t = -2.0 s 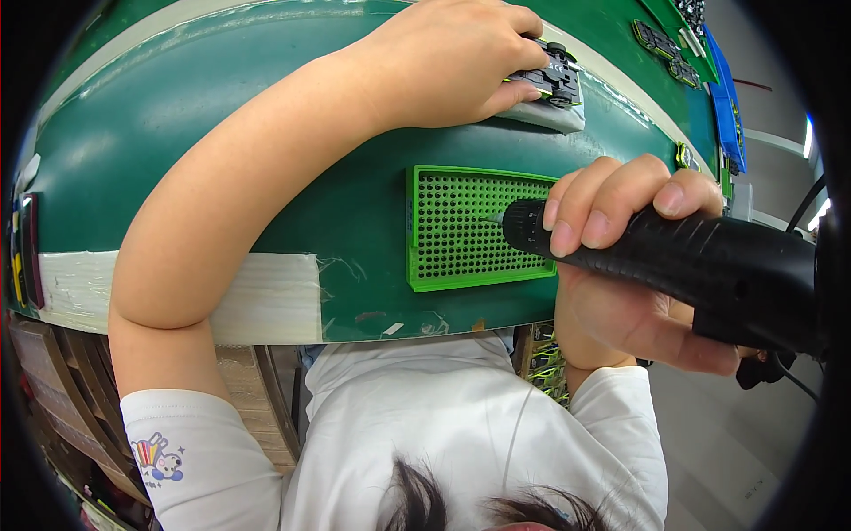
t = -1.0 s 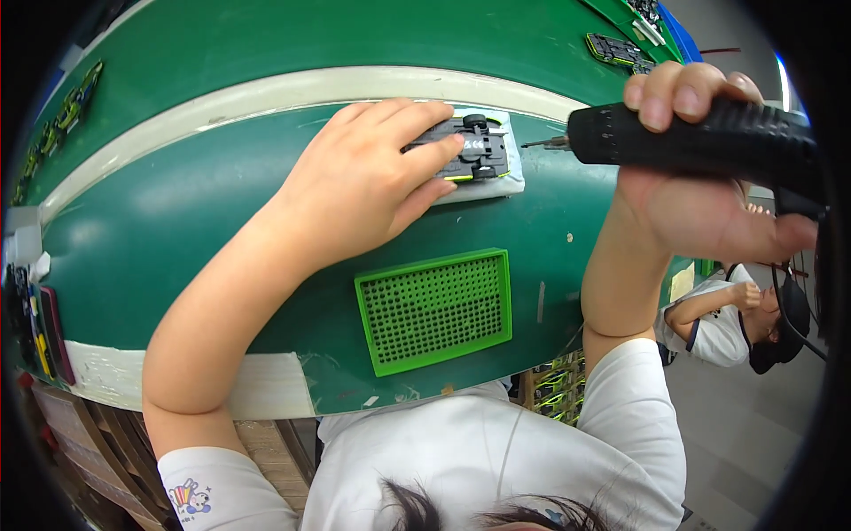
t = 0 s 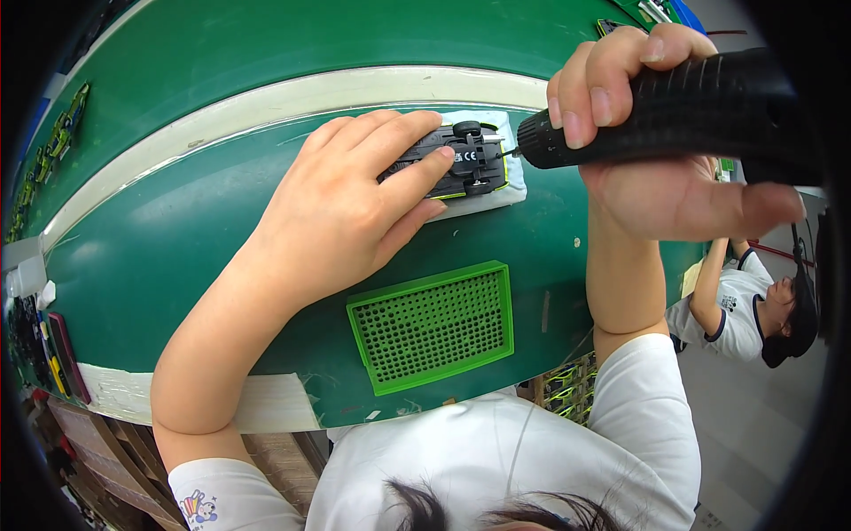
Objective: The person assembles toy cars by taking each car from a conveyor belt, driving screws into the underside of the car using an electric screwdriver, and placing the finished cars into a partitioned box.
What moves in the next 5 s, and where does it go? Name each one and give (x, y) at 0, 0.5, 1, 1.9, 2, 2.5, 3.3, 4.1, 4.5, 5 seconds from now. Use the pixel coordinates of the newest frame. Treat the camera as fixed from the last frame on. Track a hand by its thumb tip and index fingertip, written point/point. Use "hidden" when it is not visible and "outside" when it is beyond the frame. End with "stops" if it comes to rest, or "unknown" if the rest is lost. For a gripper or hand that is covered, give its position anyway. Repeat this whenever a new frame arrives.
black electric screwdriver: (672, 117) (650, 120) (690, 127) (572, 377) (569, 381) (575, 380) (783, 200) outside outside (532, 8)
green and black toy car: (443, 163) (443, 166) (454, 150) (463, 150) (462, 150) (464, 150) (423, 170) (417, 165) stops
left hand: (416, 203)/(443, 155) (416, 208)/(442, 161) (443, 176)/(458, 137) (453, 177)/(453, 146) (455, 176)/(454, 144) (455, 178)/(457, 145) (399, 217)/(370, 88) unknown
right hand: (794, 303)/(667, 41) (770, 312)/(635, 85) (783, 249)/(693, 71) (657, 481)/(545, 348) (649, 485)/(532, 370) (659, 483)/(536, 353) unknown

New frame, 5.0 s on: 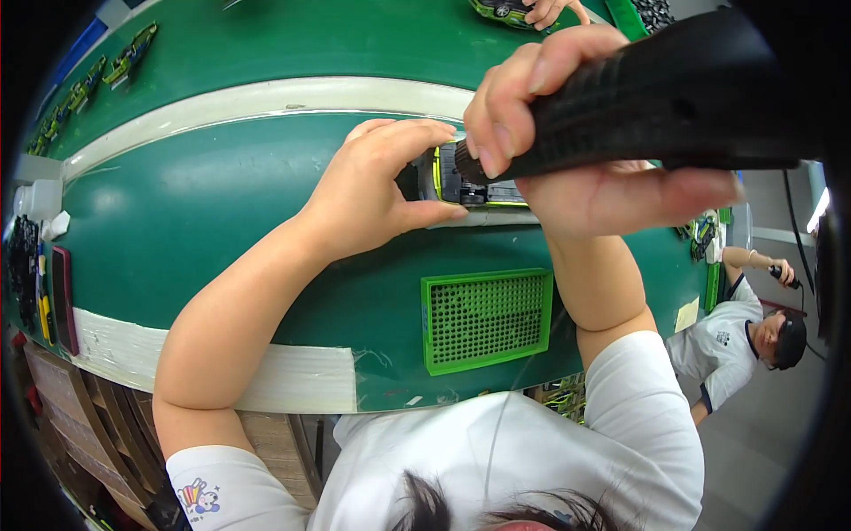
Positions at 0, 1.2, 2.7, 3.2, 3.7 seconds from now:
black electric screwdriver: (632, 109) (751, 184) (799, 316) hidden hidden
green and black toy car: (481, 179) (164, 273) (409, 358) (137, 430) hidden
left hand: (445, 213)/(446, 142) (183, 240)/(143, 190) (215, 448)/(428, 246) (127, 447)/(119, 423) (165, 409)/(167, 422)
right hand: (741, 243)/(540, 56) (798, 245)/(799, 176) (800, 357)/(711, 320) unknown

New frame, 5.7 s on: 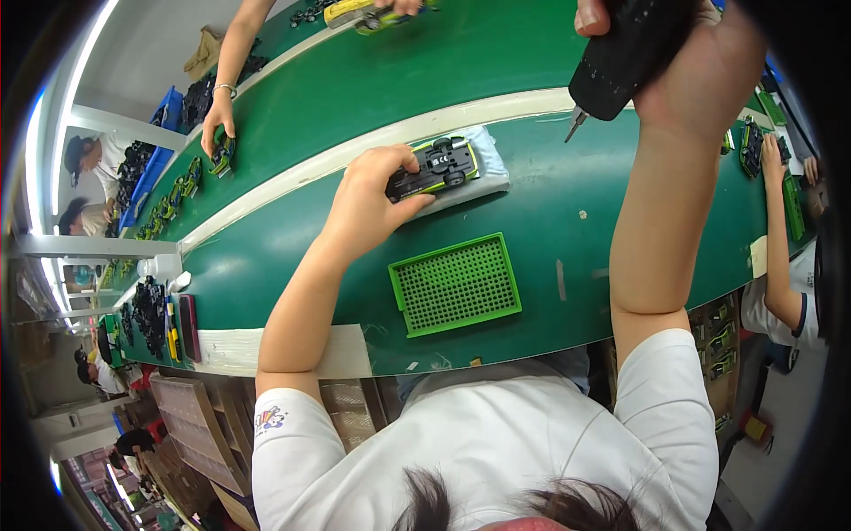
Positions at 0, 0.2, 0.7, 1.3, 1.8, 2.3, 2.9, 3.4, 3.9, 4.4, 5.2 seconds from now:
black electric screwdriver: (628, 50) (597, 70) (544, 229) (512, 249) (506, 260) (505, 259) (500, 92) (519, 54) (456, 75) (483, 66) (440, 265)
left hand: (422, 199)/(406, 166) (428, 194)/(415, 164) (437, 182)/(421, 159) (437, 186)/(422, 166) (437, 185)/(423, 165) (438, 185)/(424, 166) (438, 191)/(425, 166) (433, 196)/(418, 172) (430, 198)/(416, 176) (438, 184)/(423, 164) (443, 185)/(432, 160)

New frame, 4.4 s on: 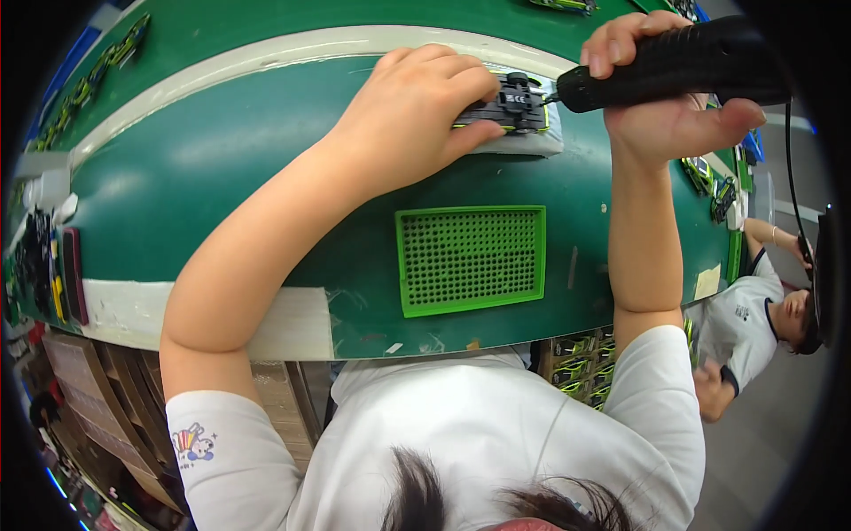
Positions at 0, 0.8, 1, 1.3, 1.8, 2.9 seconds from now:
black electric screwdriver: (672, 66) (609, 259) (609, 260) (613, 264) (618, 251) outside
green and black toy car: (495, 105) (494, 108) (499, 107) (498, 109) (495, 108) (454, 111)
left hand: (486, 124)/(481, 93) (495, 128)/(485, 93) (500, 125)/(490, 91) (498, 129)/(489, 92) (494, 127)/(489, 88) (419, 150)/(411, 75)
right hand: (764, 147)/(642, 24) (685, 400)/(574, 209) (687, 390)/(571, 209) (687, 394)/(573, 211) (687, 386)/(570, 205) (774, 144)/outside

